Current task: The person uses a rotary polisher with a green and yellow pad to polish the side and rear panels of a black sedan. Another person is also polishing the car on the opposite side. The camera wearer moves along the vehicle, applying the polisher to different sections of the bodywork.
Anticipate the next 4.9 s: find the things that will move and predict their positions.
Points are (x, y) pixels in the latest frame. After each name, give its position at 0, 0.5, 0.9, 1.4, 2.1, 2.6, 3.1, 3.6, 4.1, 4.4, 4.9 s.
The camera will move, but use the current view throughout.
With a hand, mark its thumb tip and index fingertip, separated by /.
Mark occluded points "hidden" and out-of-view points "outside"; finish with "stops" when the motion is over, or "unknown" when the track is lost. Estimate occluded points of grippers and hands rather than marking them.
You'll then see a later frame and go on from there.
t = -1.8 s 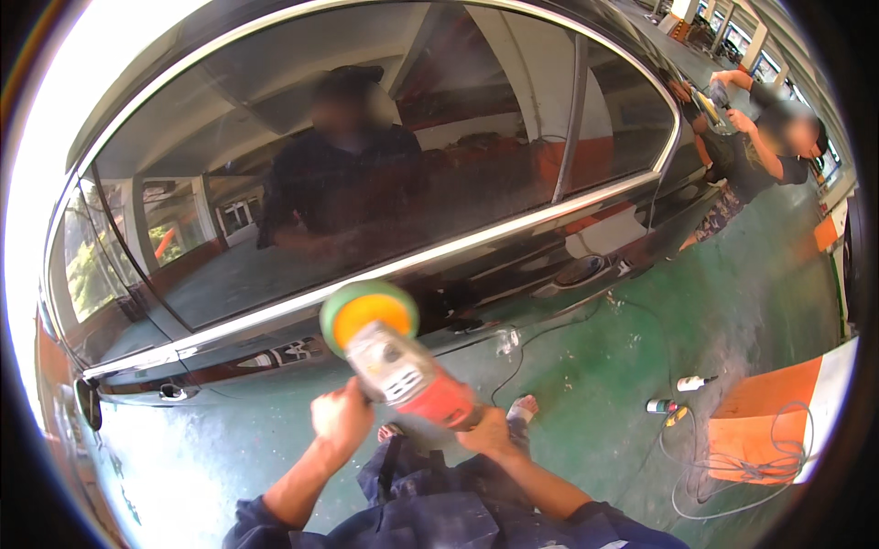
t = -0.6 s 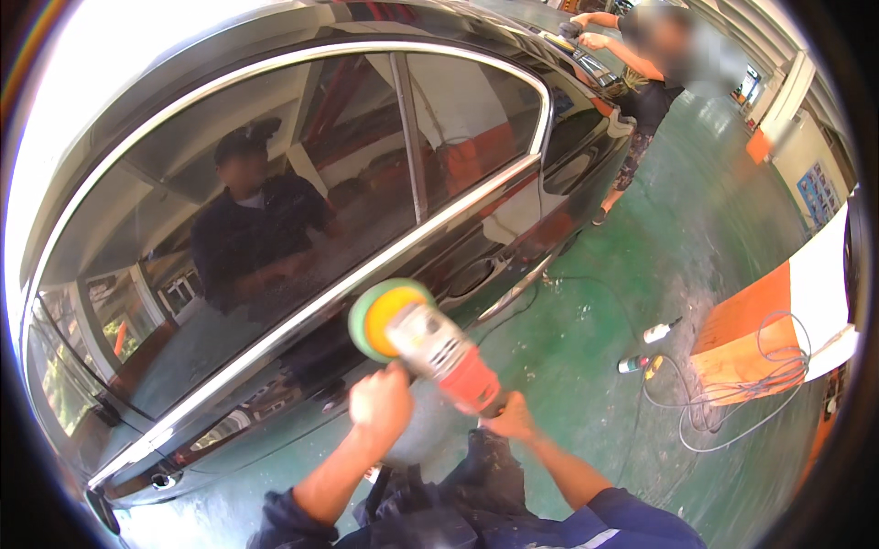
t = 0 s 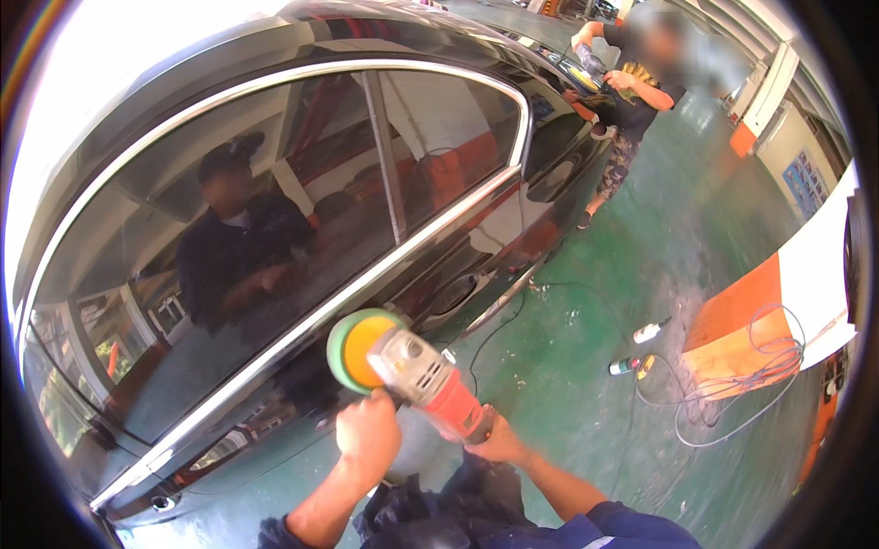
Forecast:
red and silver rotary polisher with green and yellow pad: (416, 372) (508, 284) (406, 366) (445, 331) (420, 342) (493, 291) (489, 311) (523, 281) (538, 260) (539, 260) (415, 362)
left hand: (388, 412)/(383, 408) (471, 312)/(471, 312) (395, 407)/(381, 396) (426, 353)/(427, 347) (412, 373)/(403, 356) (477, 317)/(467, 306) (483, 334)/(472, 324) (509, 295)/(506, 297) (523, 283)/(520, 283) (522, 284)/(520, 283) (390, 410)/(384, 406)
right hand: (471, 440)/(481, 424) (533, 383)/(542, 380) (475, 419)/(477, 406) (482, 393)/(482, 383) (471, 392)/(468, 378) (528, 360)/(529, 356) (535, 374)/(541, 370) (554, 355)/(562, 345) (574, 336)/(579, 333) (564, 339)/(567, 334) (462, 421)/(464, 410)

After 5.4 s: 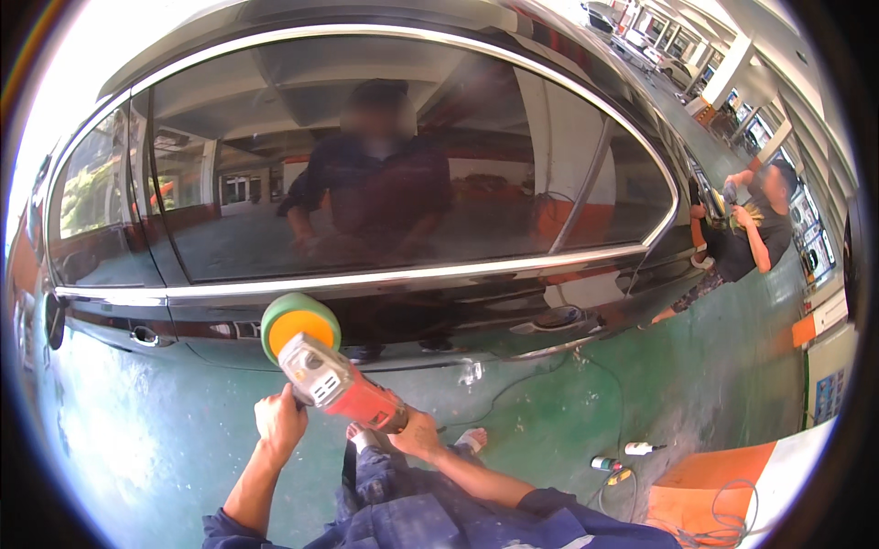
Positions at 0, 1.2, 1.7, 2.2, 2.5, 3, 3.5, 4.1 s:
red and silver rotary polisher with green and yellow pad: (327, 376) (340, 377) (251, 375) (413, 365) (403, 373) (248, 379) (402, 379) (236, 376)
left hand: (301, 405)/(296, 399) (310, 402)/(305, 398) (238, 390)/(232, 385) (376, 398)/(370, 388) (367, 408)/(360, 399) (239, 401)/(233, 394) (367, 412)/(360, 403) (226, 392)/(221, 393)
right hand: (389, 424)/(395, 410) (395, 424)/(400, 412) (327, 414)/(337, 406) (457, 422)/(464, 405) (445, 428)/(453, 411) (323, 416)/(337, 407) (446, 431)/(451, 411) (309, 413)/(317, 404)

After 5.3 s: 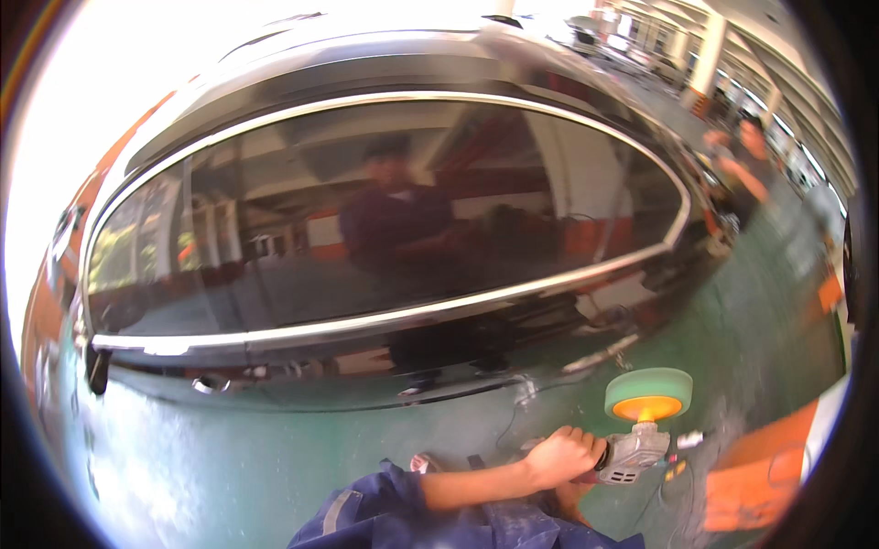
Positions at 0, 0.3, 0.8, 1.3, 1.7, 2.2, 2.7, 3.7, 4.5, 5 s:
red and silver rotary polisher with green and yellow pad: (635, 442) (573, 487) (555, 542) (579, 540) (550, 486) (547, 399) (594, 375) (623, 365) (612, 365) (660, 335)
left hand: (579, 457)/(583, 449) (545, 517)/(542, 505) outside outside (556, 512)/(549, 517) (544, 423)/(548, 403) (595, 396)/(593, 383) (624, 387)/(622, 374) (606, 390)/(603, 374) (672, 348)/(668, 345)
right hand: (554, 469)/(572, 457) (560, 527)/(577, 514) outside outside/(599, 546) (570, 512)/(574, 504) (565, 426)/(572, 416) (619, 393)/(627, 385) (644, 381)/(652, 374) (633, 380)/(641, 370) (663, 367)/(666, 359)

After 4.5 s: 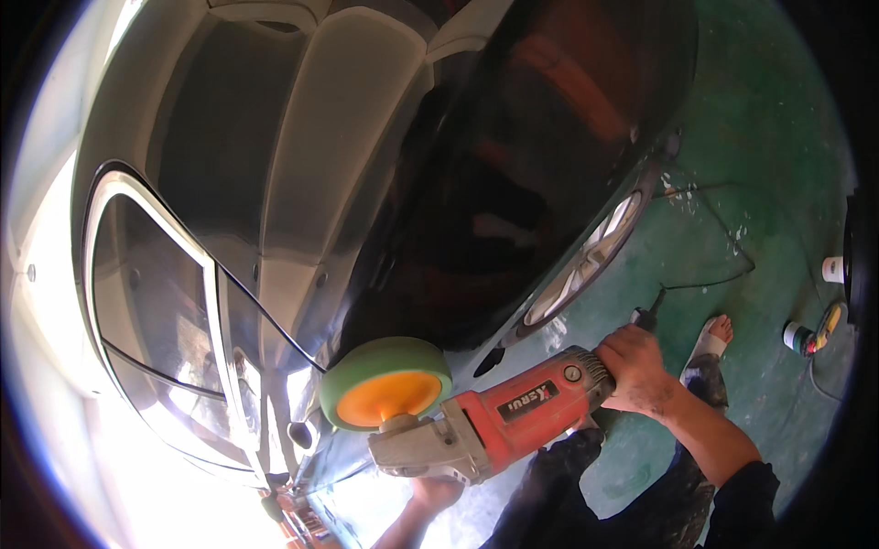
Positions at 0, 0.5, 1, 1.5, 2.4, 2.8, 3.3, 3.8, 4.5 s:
red and silver rotary polisher with green and yellow pad: (467, 423) (607, 270) (507, 388) (649, 157) (665, 142) (589, 330) (693, 105) (609, 308) (700, 108)
left hand: (472, 464)/(456, 439) (605, 369)/(600, 350) (519, 446)/(509, 416) (709, 242)/(697, 245) (729, 242)/(722, 226) (586, 478)/(596, 446) (735, 152)/(736, 154) (634, 412)/(648, 380) (782, 150)/(772, 142)
right hand: (590, 387)/(602, 361) (674, 325)/(686, 282) (629, 382)/(635, 349) (725, 253)/(722, 225) (710, 263)/(714, 247) (665, 373)/(658, 326) (715, 221)/(716, 211) (660, 353)/(657, 326) (749, 183)/(743, 150)

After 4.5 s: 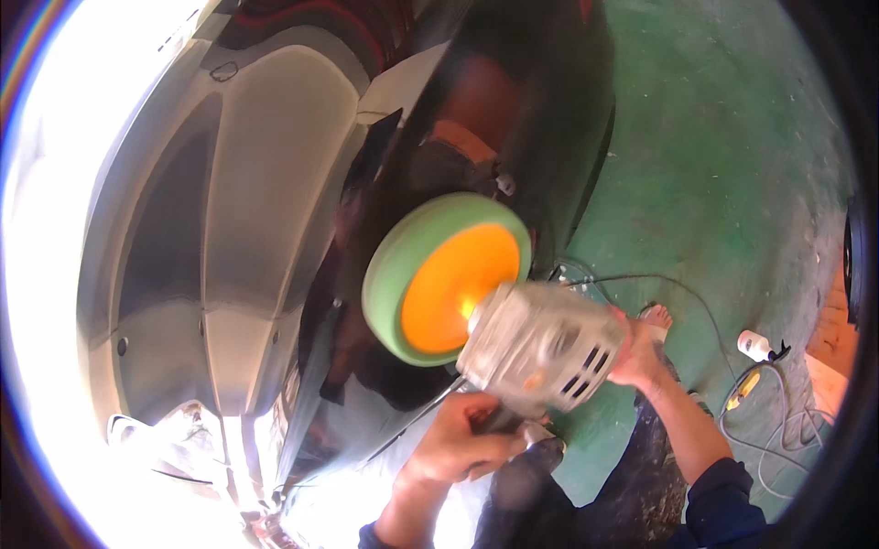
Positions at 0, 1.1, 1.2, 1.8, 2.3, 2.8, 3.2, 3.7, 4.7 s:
red and silver rotary polisher with green and yellow pad: (522, 334) (442, 465) (421, 479) (506, 389) (443, 454) (446, 464) (439, 467) (465, 449) (467, 451)
left hand: (516, 449)/(535, 421) (414, 514)/(432, 464) (389, 506)/(422, 472) (471, 476)/(480, 419) (443, 500)/(449, 465) (439, 503)/(445, 461) (425, 518)/(430, 468) (466, 506)/(472, 466) (466, 504)/(471, 472)
right hand: (583, 366)/(589, 335) (536, 453)/(543, 417) (527, 464)/(528, 432) (575, 408)/(592, 376) (554, 436)/(570, 414) (541, 444)/(557, 418) (548, 439)/(558, 416) (544, 441)/(556, 409) (535, 442)/(545, 419)

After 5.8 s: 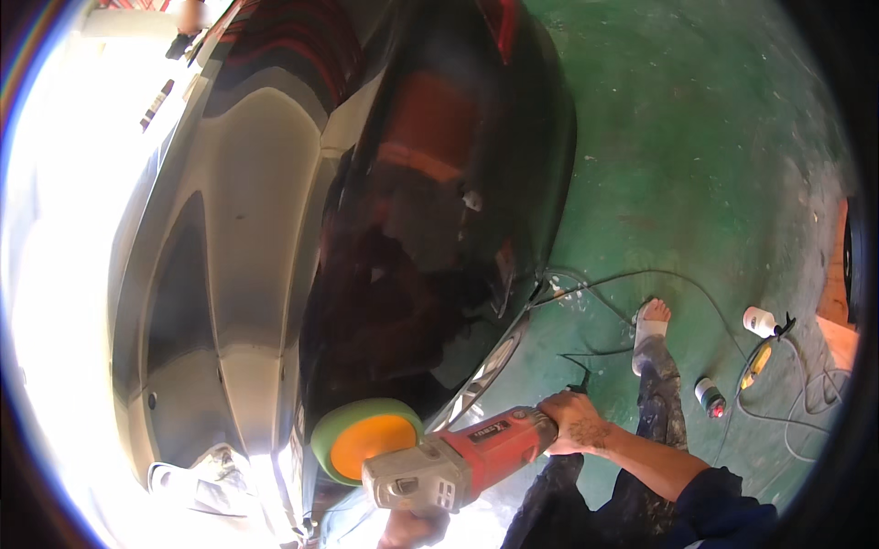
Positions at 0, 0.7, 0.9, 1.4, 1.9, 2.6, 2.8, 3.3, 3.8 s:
red and silver rotary polisher with green and yellow pad: (433, 461) (552, 88) (572, 68) (487, 404) (522, 285) (479, 426) (514, 361) (552, 352) (451, 482)
left hand: (446, 511)/(458, 486) (592, 157)/(610, 158) (595, 105)/(623, 115) (488, 492)/(504, 471) (556, 378)/(567, 355) (497, 493)/(505, 472) (536, 441)/(547, 417) (561, 421)/(569, 410) (463, 524)/(474, 509)
right hand: (541, 436)/(541, 419) (635, 218)/(650, 179) (631, 207)/(649, 173) (599, 421)/(575, 399) (585, 343)/(585, 326) (551, 422)/(539, 401) (568, 384)/(561, 362) (562, 403)/(556, 385) (510, 472)/(508, 457)

